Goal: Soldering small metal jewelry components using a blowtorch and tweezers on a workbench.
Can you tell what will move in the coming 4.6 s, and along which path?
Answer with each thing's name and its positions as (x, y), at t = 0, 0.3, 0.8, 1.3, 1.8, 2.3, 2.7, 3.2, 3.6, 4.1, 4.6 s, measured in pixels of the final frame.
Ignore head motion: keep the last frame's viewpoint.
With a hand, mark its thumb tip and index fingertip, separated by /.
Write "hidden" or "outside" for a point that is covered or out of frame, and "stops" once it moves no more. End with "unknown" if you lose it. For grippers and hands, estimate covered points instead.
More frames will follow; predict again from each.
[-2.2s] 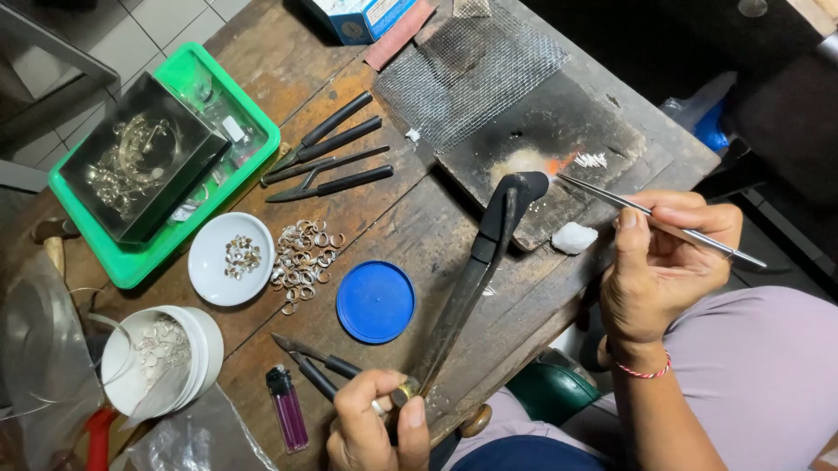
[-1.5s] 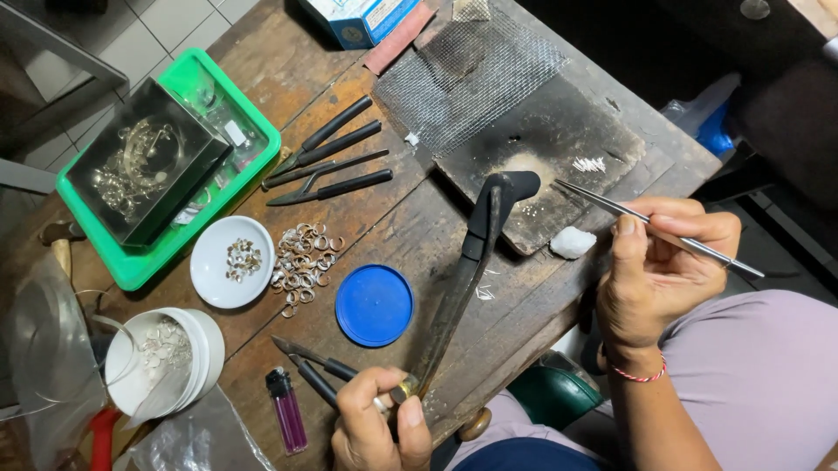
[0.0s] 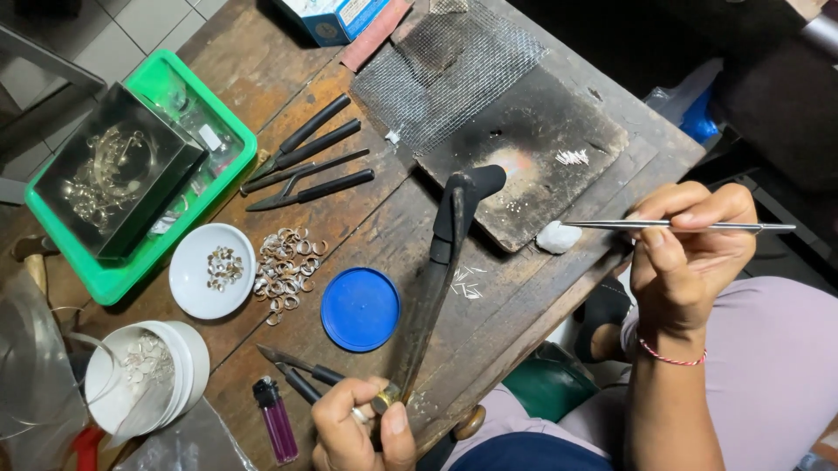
black-tipped metal blowtorch: (433, 281) (431, 281) (432, 282) (459, 288) (459, 288) (452, 283) (459, 285) (457, 283) (456, 280) (450, 279) (443, 277)
long steel tweezers: (678, 226) (671, 226) (659, 214) (635, 227) stops
left hand: (390, 405)/(367, 387) (389, 406)/(365, 392) (388, 406)/(363, 391) (397, 404)/(385, 390) (397, 401)/(385, 393) (397, 398)/(379, 388) (399, 399)/(385, 388) (399, 400)/(384, 388) (402, 399)/(385, 386) (400, 400)/(378, 385) (399, 399)/(373, 387)
right hand: (652, 225)/(687, 227) (642, 224)/(676, 229) (630, 201)/(668, 212) (611, 211)/(637, 228) (609, 212)/(640, 226) (604, 208)/(632, 219) stops

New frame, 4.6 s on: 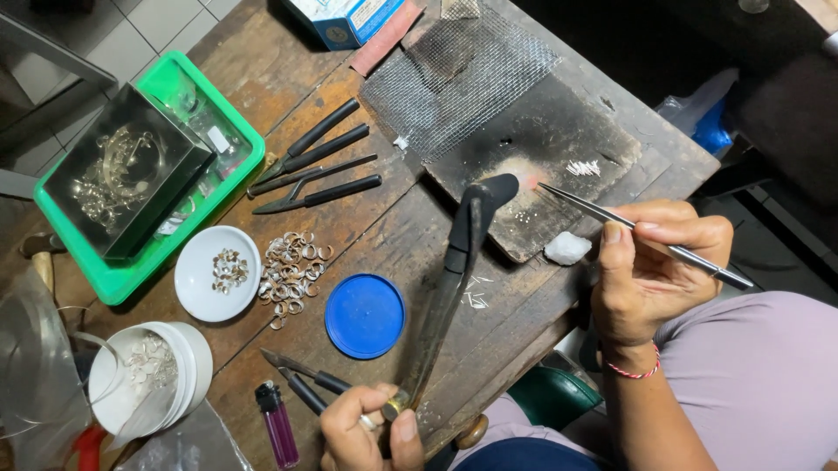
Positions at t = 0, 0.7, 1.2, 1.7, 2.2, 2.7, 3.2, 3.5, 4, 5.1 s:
black-tipped metal blowtorch: (448, 285) (463, 287) (447, 284) (464, 285) (466, 286) (467, 286) (468, 287) (466, 288) (469, 289) (412, 277)
long steel tweezers: (646, 235) (644, 236) (643, 236) (647, 236) (649, 239) (650, 239) (650, 238) (650, 240) (649, 239) (692, 203)
left hand: (401, 409)/(375, 395) (409, 408)/(391, 393) (403, 408)/(382, 390) (412, 407)/(397, 388) (414, 408)/(398, 388) (414, 407)/(399, 389) (414, 409)/(399, 389) (412, 405)/(395, 390) (413, 407)/(396, 391) (379, 415)/(353, 397)
right hand: (620, 221)/(648, 234) (617, 223)/(648, 235) (617, 222)/(646, 235) (621, 223)/(650, 234) (622, 226)/(649, 240) (623, 227)/(652, 239) (624, 227)/(652, 239) (624, 227)/(653, 239) (624, 226)/(653, 237) (645, 180)/(688, 191)

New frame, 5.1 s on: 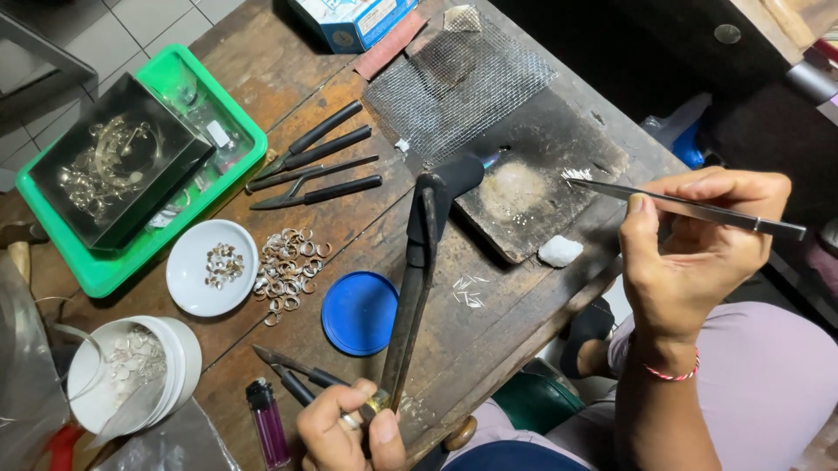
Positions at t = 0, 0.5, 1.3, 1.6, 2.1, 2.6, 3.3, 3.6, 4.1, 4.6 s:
black-tipped metal blowtorch: (415, 275) (427, 272) (452, 275) (449, 272) (446, 270) (445, 266) (456, 271) (449, 271) (453, 273) (437, 270)
long steel tweezers: (686, 207) (677, 249) (591, 325) (601, 329) (549, 314) (550, 291) (651, 223) (654, 224) (639, 225) (644, 210)
left hand: (381, 410)/(353, 393) (386, 418)/(361, 392) (402, 423)/(377, 388) (404, 418)/(374, 384) (402, 416)/(379, 384) (403, 405)/(380, 379) (407, 395)/(394, 381) (402, 402)/(390, 384) (409, 398)/(396, 383) (396, 402)/(384, 385)
right hand: (643, 185)/(683, 196) (650, 231)/(715, 246) (556, 323)/(588, 315) (568, 328)/(577, 331) (538, 317)/(535, 317) (529, 307)/(527, 311) (633, 209)/(658, 227) (627, 212)/(661, 223) (617, 211)/(648, 222) (638, 199)/(654, 211)

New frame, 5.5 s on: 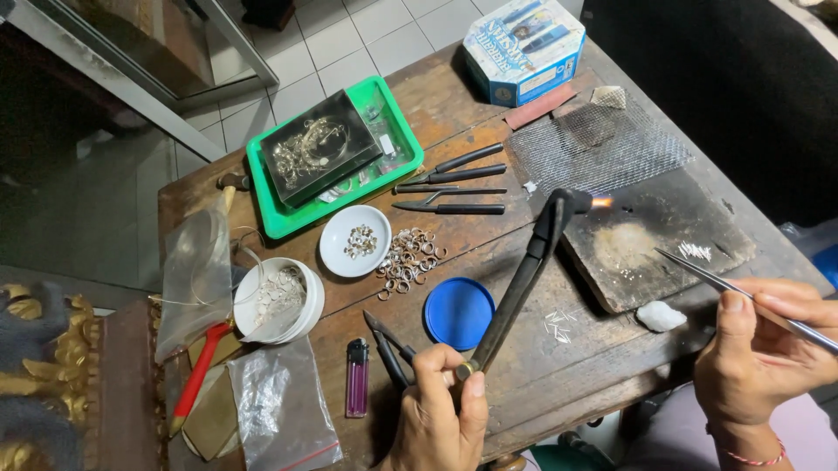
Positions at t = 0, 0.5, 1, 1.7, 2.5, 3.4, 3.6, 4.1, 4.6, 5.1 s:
black-tipped metal blowtorch: (524, 277) (544, 288) (557, 294) (526, 277) (571, 306) (545, 305) (544, 305) (533, 300) (540, 317) (552, 326)
long steel tweezers: (752, 300) (764, 309) (774, 311) (775, 313) (761, 306) (788, 333) (787, 334) (808, 319) (762, 312) (759, 313)
left hand: (475, 376)/(460, 362) (489, 386)/(472, 363) (493, 385)/(480, 371) (479, 377)/(466, 362) (503, 394)/(490, 369) (485, 392)/(467, 377) (485, 392)/(468, 376) (475, 392)/(458, 376) (474, 398)/(462, 380) (479, 404)/(470, 388)
right hand: (739, 287)/(766, 307) (741, 291)/(777, 307) (740, 291)/(773, 308) (744, 293)/(777, 308) (735, 288)/(769, 306) (755, 320)/(791, 333) (750, 322)/(785, 335) (778, 303)/(816, 319) (730, 296)/(769, 311) (723, 294)/(758, 309)

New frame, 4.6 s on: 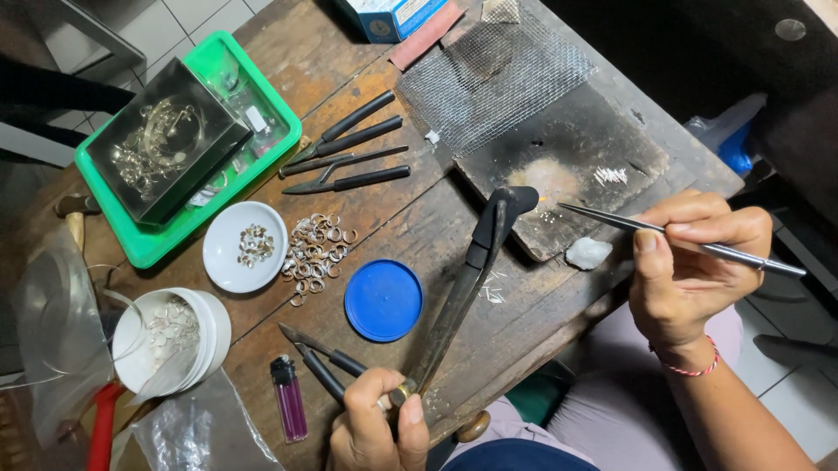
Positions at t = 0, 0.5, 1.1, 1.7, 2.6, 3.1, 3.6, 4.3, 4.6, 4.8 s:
black-tipped metal blowtorch: (466, 288) (480, 294) (419, 270) (440, 290) (461, 295) stops
long steel tweezers: (682, 238) (679, 238) (688, 247) (672, 254) (647, 255) stops
left hand: (410, 399)/(396, 378) (415, 404)/(407, 383) (386, 402)/(364, 383) (386, 410)/(371, 389) (398, 414)/(392, 390) (398, 409)/(387, 387) (400, 405)/(394, 389) stops
right hand: (649, 226)/(689, 235) (643, 224)/(678, 234) (660, 234)/(693, 245) (645, 240)/(672, 251) (618, 239)/(650, 252) stops

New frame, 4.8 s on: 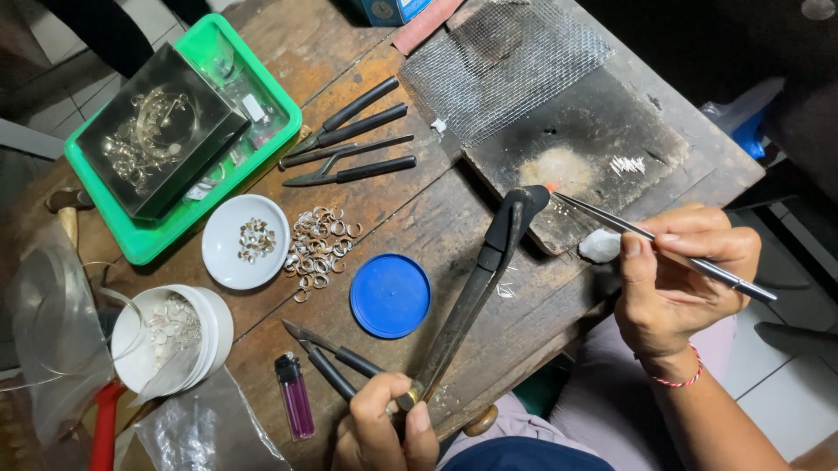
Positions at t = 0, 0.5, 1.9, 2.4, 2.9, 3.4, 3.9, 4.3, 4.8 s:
black-tipped metal blowtorch: (477, 287) (477, 287) (478, 283) (473, 281) (474, 282) (463, 278) (436, 275) (439, 275) (460, 268)
long steel tweezers: (663, 246) (665, 246) (671, 239) (671, 239) (672, 237) (672, 237) (786, 205) (761, 204) (654, 306)
left hand: (413, 408)/(404, 384) (413, 405)/(405, 385) (422, 400)/(405, 380) (418, 400)/(397, 382) (421, 398)/(403, 379) (414, 403)/(394, 381) (396, 399)/(366, 381) (398, 402)/(374, 380) (410, 412)/(386, 376)
right hand: (636, 230)/(670, 245) (637, 229)/(673, 245) (642, 227)/(678, 239) (641, 226)/(681, 239) (643, 224)/(679, 239) (642, 224)/(682, 237) (728, 178)/(774, 201) (709, 181)/(747, 197) (607, 298)/(646, 302)

